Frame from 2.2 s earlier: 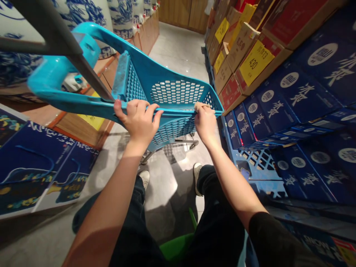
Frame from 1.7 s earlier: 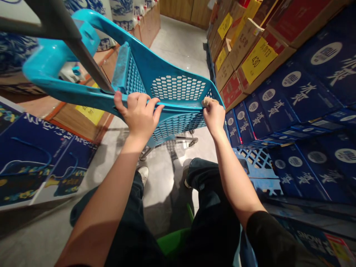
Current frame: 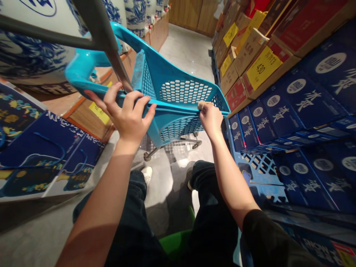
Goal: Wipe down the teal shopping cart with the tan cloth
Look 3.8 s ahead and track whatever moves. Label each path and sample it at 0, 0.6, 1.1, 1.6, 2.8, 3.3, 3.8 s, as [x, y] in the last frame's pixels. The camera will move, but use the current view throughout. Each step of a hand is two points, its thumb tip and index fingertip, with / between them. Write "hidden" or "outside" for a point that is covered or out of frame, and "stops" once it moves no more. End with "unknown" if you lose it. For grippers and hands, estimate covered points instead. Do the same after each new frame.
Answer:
teal shopping cart: hidden hidden [159, 93] [158, 80] [161, 94] stops
tan cloth: [203, 105] [197, 105] [169, 100] [158, 96] [158, 114] [199, 116] [210, 109]
right hand: [204, 112]/[199, 111] [199, 111]/[194, 112] [170, 116]/[162, 108] [153, 118]/[145, 112] [158, 126]/[150, 124] [199, 124]/[191, 120] [209, 115]/[201, 113]

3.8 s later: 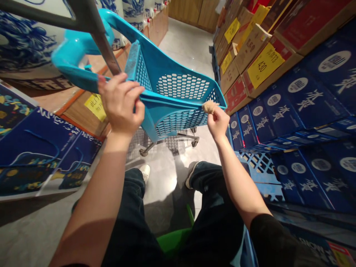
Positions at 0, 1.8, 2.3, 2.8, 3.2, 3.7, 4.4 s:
tan cloth: [209, 108] [156, 130] [154, 128] [155, 128] [156, 120] [153, 118] [151, 131]
left hand: [143, 102]/[145, 91] [157, 100]/[164, 106] [156, 102]/[163, 108] [157, 101]/[164, 108] [154, 103]/[160, 94] [143, 103]/[146, 88] [158, 118]/[160, 95]
right hand: [208, 113]/[200, 112] [155, 142]/[154, 146] [153, 137]/[150, 142] [152, 135]/[150, 140] [156, 129]/[153, 133] [155, 126]/[152, 131] [155, 136]/[154, 142]

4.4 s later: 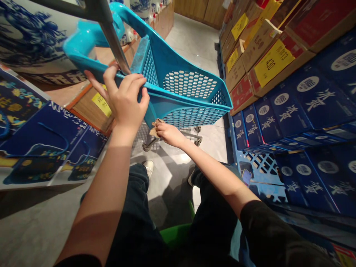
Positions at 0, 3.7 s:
tan cloth: [156, 128] [158, 119]
left hand: [165, 114]/[167, 91] [151, 93]/[151, 88]
right hand: [160, 132]/[159, 138] [157, 125]/[152, 126]

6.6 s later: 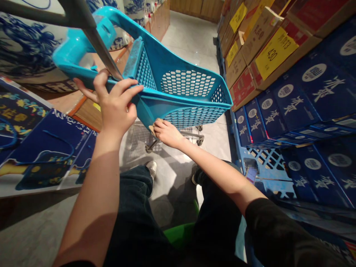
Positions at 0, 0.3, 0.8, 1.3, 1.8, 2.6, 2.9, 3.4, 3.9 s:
tan cloth: [153, 129] [158, 110] [148, 102] [180, 106] [157, 121] [154, 119] [159, 124] [160, 118] [163, 111]
right hand: [154, 133]/[152, 134] [157, 119]/[150, 118] [153, 112]/[145, 114] [179, 110]/[173, 111] [157, 126]/[155, 128] [157, 123]/[153, 125] [158, 127]/[156, 131] [166, 126]/[155, 123] [166, 123]/[156, 119]

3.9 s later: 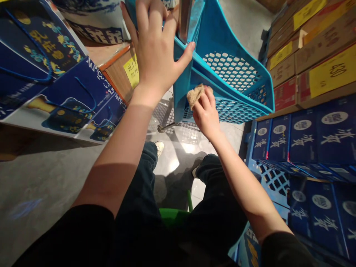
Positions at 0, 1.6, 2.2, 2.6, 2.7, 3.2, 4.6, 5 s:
tan cloth: [195, 95] [191, 105] [195, 103] [205, 98] [192, 104] [191, 105] [185, 106] [183, 107]
left hand: [191, 47]/[178, 27] [189, 44]/[170, 38] [190, 44]/[173, 42] [186, 57]/[175, 44] [185, 58]/[176, 44] [187, 55]/[176, 45] unknown
right hand: [194, 109]/[184, 101] [189, 109]/[185, 111] [191, 108]/[187, 110] [197, 104]/[191, 105] [189, 109]/[185, 109] [189, 110]/[184, 109] [183, 112]/[180, 113] [182, 112]/[179, 115]

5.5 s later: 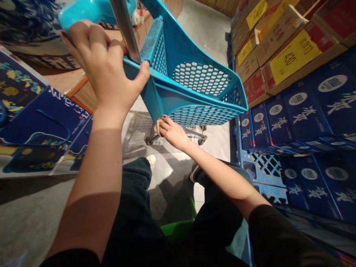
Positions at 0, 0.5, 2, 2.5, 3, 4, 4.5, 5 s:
tan cloth: [160, 126] [162, 129] [163, 128] [165, 125] [172, 116] [202, 106] [233, 111] [214, 110]
left hand: [143, 75]/[130, 60] [146, 72]/[134, 63] [141, 59]/[127, 57] [141, 61]/[129, 59] unknown
right hand: [160, 130]/[158, 132] [162, 131]/[162, 134] [165, 130]/[161, 133] [167, 129]/[160, 131] [177, 122]/[169, 123] [203, 110]/[199, 110] [229, 116]/[229, 113] [214, 117]/[210, 112]

